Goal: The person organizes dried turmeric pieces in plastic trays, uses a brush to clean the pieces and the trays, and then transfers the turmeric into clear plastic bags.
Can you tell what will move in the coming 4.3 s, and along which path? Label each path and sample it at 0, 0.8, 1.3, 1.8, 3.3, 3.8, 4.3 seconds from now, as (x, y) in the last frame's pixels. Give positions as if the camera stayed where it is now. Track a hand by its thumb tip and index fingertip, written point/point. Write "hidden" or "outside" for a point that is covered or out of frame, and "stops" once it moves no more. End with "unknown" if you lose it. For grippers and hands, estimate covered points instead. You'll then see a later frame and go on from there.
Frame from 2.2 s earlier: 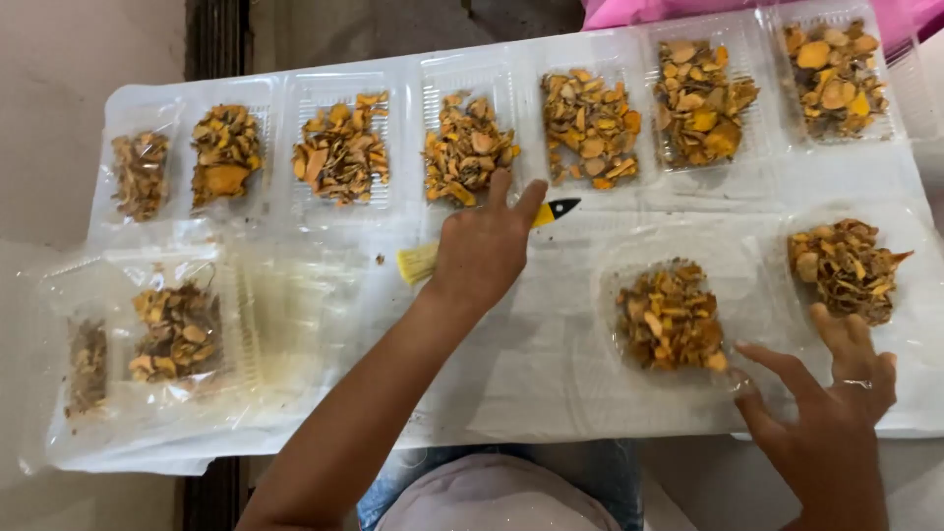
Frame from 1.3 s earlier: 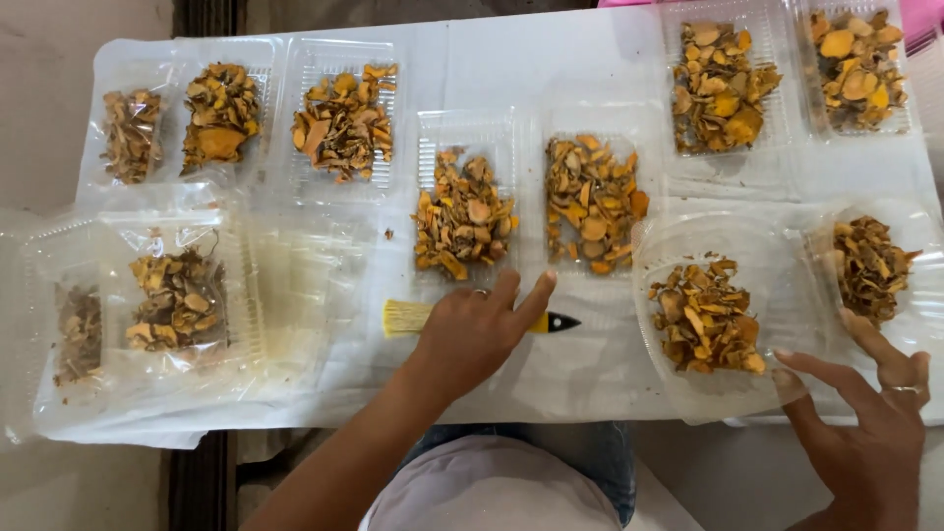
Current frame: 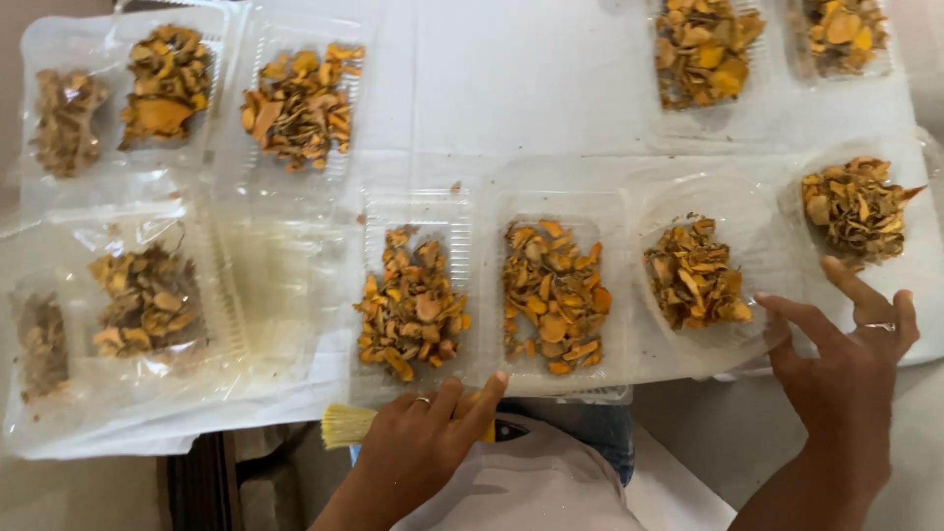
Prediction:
yellow-handled paintbrush: (425, 428) (445, 402) (491, 310) (444, 297) (432, 315) stops
clear rectangular tray of turmeric: (558, 291) (545, 265) stops
clear rectangular tray of turmeric: (301, 103) (301, 103) (301, 103) (301, 103) (608, 41) (538, 61) (538, 61)
left hand: (474, 411)/(501, 377) (484, 388)/(512, 340) (532, 352)/(536, 341) (456, 364)/(477, 329) (382, 379)/(395, 357) (295, 400)/(306, 379) (283, 417)/(280, 403)

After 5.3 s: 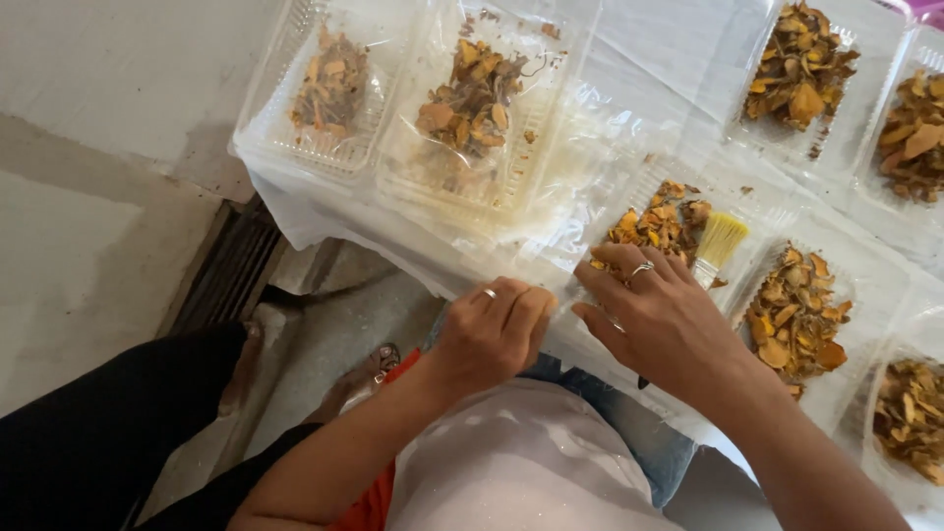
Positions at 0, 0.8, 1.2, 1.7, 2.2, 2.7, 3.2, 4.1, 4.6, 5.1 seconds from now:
small clear zip bag: (553, 251) (632, 280) (655, 342) (691, 353) (727, 366) (695, 369) (697, 417) (824, 509) outside outside
pile of dried turmeric pieces: (912, 416) (912, 416) (912, 416) (912, 416) (912, 416) (912, 416) (912, 416) (912, 416) (912, 416) (912, 440)
left hand: (548, 302)/(544, 299) (604, 350)/(594, 339) (640, 296)/(654, 253) (678, 321)/(671, 317) (737, 367)/(738, 328) (674, 362)/(655, 350) (676, 421)/(677, 417) outside/(821, 509) outside (894, 431)/(940, 431)
right hand: (579, 310)/(577, 279) (665, 293)/(653, 308) (655, 340)/(664, 363) (676, 367)/(662, 362) (716, 375)/(716, 370) (685, 369)/(686, 369) (694, 441)/(741, 378) (728, 498)/(879, 462) (827, 527)/(918, 487) outside

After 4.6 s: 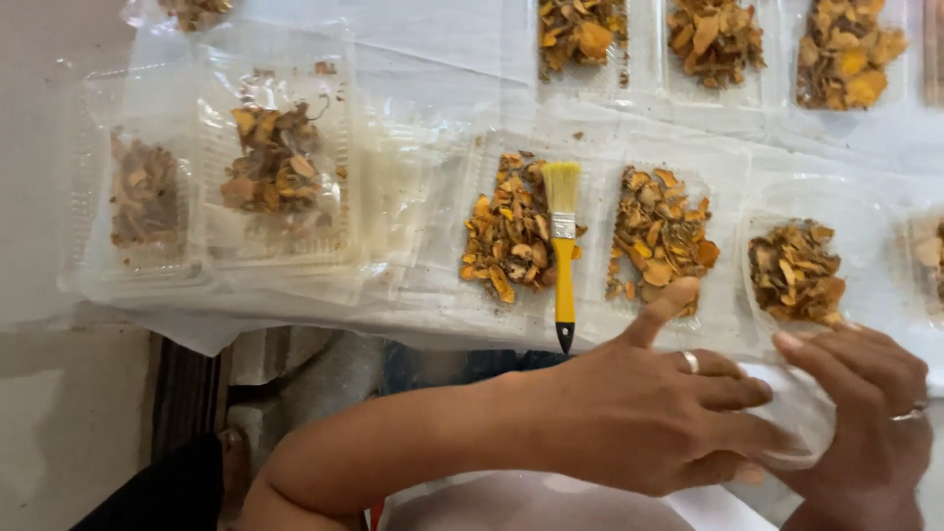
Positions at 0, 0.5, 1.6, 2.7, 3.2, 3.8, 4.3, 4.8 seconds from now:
small clear zip bag: (789, 416) outside (899, 280) (909, 287) outside outside (935, 284) (919, 295)
pile of dried turmeric pieces: (797, 271) (811, 293) (824, 277) hidden (826, 307) (772, 285) (864, 258) hidden
left hand: (752, 467)/(794, 446) (790, 292)/(827, 276) (827, 246)/(824, 249) outside (943, 270)/outside (783, 290)/(792, 278) (848, 246)/(863, 241) (885, 263)/(925, 260)
right hand: (738, 412)/(793, 343) (865, 369)/outside (818, 312)/(943, 221) (833, 299)/(933, 227) (837, 311)/outside (872, 298)/outside (847, 316)/outside (823, 303)/(921, 221)

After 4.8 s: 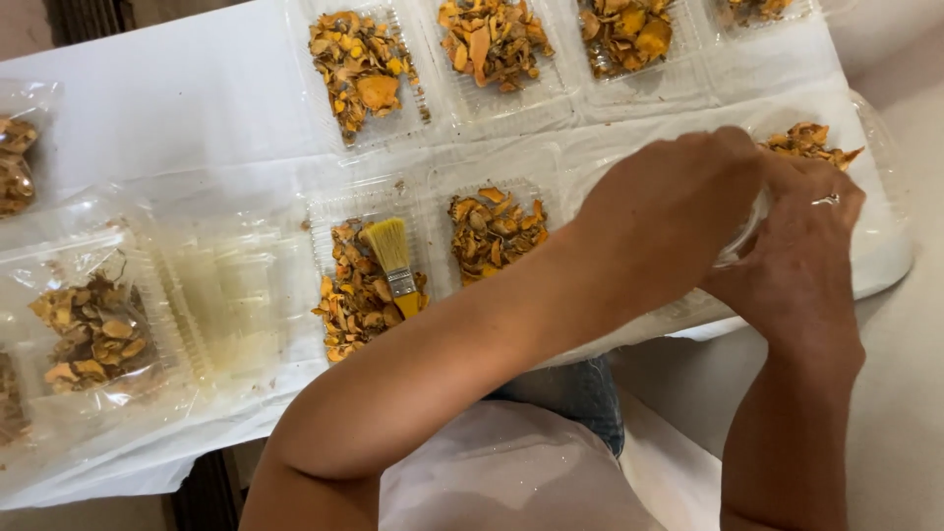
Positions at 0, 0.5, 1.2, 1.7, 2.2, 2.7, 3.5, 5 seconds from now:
small clear zip bag: (749, 229) (785, 223) (787, 224) (788, 224) (759, 231) (777, 220) hidden (823, 218)
pile of dried turmeric pieces: hidden hidden hidden (781, 233) (754, 245) hidden hidden (827, 216)
left hand: (697, 214)/(729, 200) (751, 223)/(831, 185) (640, 257)/(674, 221) (629, 254)/(646, 250) (698, 233)/(752, 213) (745, 242)/(785, 182) (680, 242)/(681, 185) (819, 220)/(827, 224)
right hand: (673, 263)/(728, 155) (689, 245)/(802, 134) unknown

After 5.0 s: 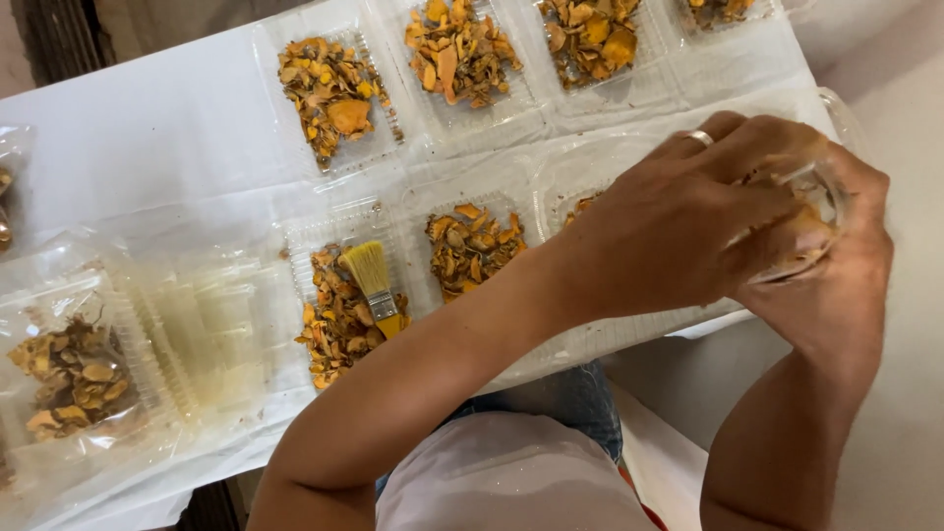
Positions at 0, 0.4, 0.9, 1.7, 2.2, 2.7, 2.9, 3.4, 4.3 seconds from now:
small clear zip bag: (799, 224) (812, 229) (782, 239) (757, 248) (838, 237) (819, 239) (797, 244) (798, 247) (777, 253)
pile of dried turmeric pieces: (801, 224) (808, 238) (779, 246) (812, 241) (835, 237) (811, 243) (793, 248) (798, 247) (774, 245)
left hand: (792, 229)/(801, 232) (616, 243)/(631, 214) (585, 283)/(617, 277) (744, 201)/(720, 225) (634, 225)/(671, 207) (600, 270)/(618, 275) (602, 265)/(612, 269) (779, 220)/(780, 219) (804, 406)/(771, 275)
right hand: (705, 242)/(823, 142) (710, 288)/(845, 150) (700, 295)/(817, 166) (667, 266)/(755, 160) (733, 269)/(867, 155) (721, 273)/(855, 177) (706, 278)/(841, 175) (718, 243)/(816, 183) (701, 257)/(797, 185)

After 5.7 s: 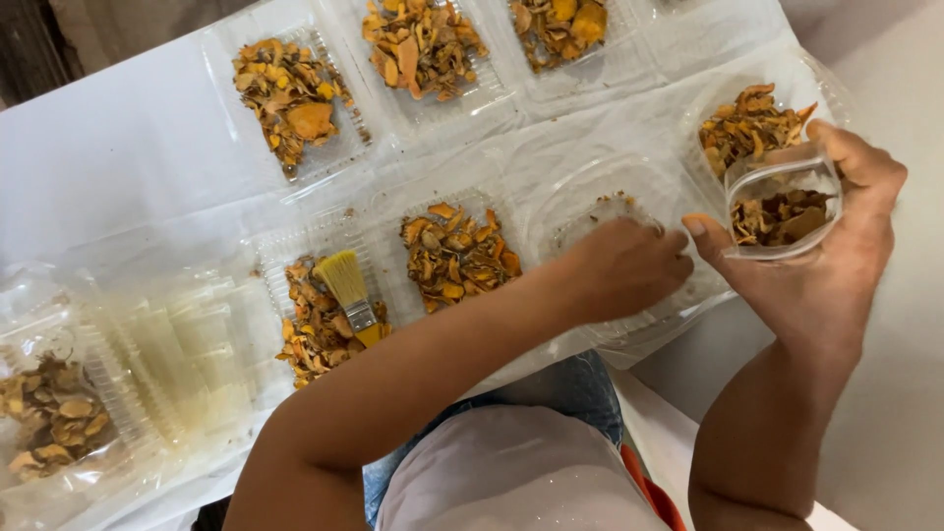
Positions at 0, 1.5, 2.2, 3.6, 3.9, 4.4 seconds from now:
small clear zip bag: (782, 209) (743, 225) (751, 231) (753, 240) (760, 231) (721, 259)
pile of dried turmeric pieces: (779, 218) (742, 233) (751, 239) (753, 242) (752, 227) (699, 262)
left hand: (667, 268)/(665, 265) (612, 243)/(632, 211) (614, 262)/(628, 257) (716, 204)/(735, 201) (725, 227)/(747, 199) (640, 298)/(658, 281)
right hand: (692, 219)/(830, 134) (666, 239)/(782, 152) (673, 242)/(791, 159) (663, 244)/(775, 170) (657, 232)/(803, 143) (791, 254)/(756, 207)

